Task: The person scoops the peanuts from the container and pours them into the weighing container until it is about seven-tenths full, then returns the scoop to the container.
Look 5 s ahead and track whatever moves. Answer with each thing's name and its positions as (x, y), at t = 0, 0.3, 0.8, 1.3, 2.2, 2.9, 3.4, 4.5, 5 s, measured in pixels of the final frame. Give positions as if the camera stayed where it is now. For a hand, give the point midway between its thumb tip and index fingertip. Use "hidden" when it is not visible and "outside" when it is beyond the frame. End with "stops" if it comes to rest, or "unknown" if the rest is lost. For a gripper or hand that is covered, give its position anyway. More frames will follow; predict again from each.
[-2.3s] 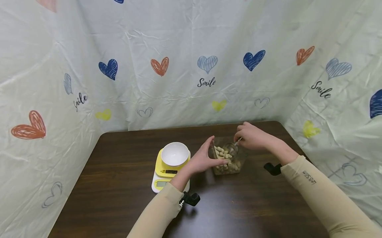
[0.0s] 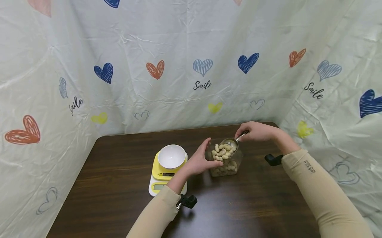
metal scoop: (231, 145) (231, 144) (230, 146) (232, 142) (233, 140) (225, 139) (208, 141) (190, 145) (188, 145)
left hand: (221, 149) (221, 150) (222, 150) (222, 150) (219, 148) (181, 149) (168, 156) (172, 158) (172, 158)
right hand: (242, 139) (244, 139) (242, 141) (245, 136) (248, 137) (242, 138) (225, 139) (205, 142) (204, 142)

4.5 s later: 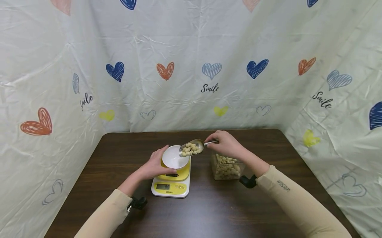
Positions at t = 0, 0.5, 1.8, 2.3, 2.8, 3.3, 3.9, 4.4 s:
metal scoop: (196, 146) (194, 147) (212, 139) (233, 137) (238, 143) (235, 148) (233, 150) (232, 153)
left hand: (177, 158) (177, 158) (179, 152) (199, 152) (218, 154) unknown
right hand: (211, 145) (210, 144) (229, 138) (252, 135) (255, 140) (251, 145) (245, 144) (242, 150)

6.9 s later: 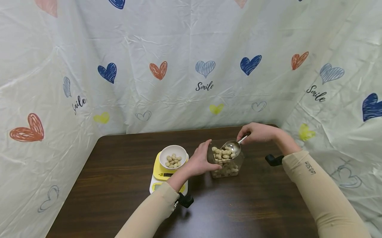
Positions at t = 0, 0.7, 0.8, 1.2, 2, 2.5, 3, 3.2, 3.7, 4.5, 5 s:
metal scoop: (232, 147) (230, 148) (230, 148) (230, 147) (233, 143) (232, 143) (227, 144) (224, 145) (212, 146) (193, 145) (189, 146)
right hand: (245, 142) (243, 144) (243, 144) (244, 142) (248, 139) (248, 140) (244, 141) (241, 142) (228, 142) (209, 142) (204, 142)

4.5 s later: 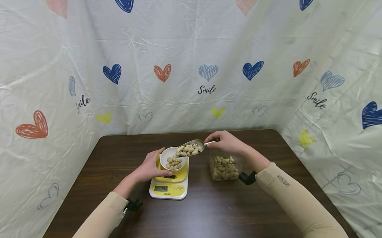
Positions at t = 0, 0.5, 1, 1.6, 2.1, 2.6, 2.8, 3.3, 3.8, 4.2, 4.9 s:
metal scoop: (195, 147) (190, 148) (191, 144) (192, 145) (198, 142) (217, 139) (225, 138) (236, 141) (234, 148) (232, 149) (231, 153)
left hand: (173, 161) (173, 161) (173, 161) (174, 161) (174, 161) (172, 158) (172, 153) (191, 151) (214, 157) (222, 155) (223, 154)
right hand: (211, 144) (205, 144) (205, 140) (207, 142) (214, 139) (235, 136) (243, 135) (253, 138) (250, 144) (247, 145) (239, 150)

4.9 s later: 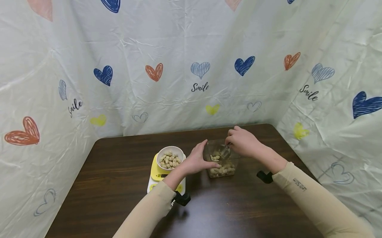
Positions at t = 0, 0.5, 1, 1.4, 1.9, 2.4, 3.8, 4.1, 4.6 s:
metal scoop: (226, 150) (225, 151) (226, 152) (227, 148) (225, 149) (226, 149) (230, 143) stops
right hand: (234, 146) (234, 148) (235, 148) (239, 142) (237, 143) (239, 143) (245, 138) stops

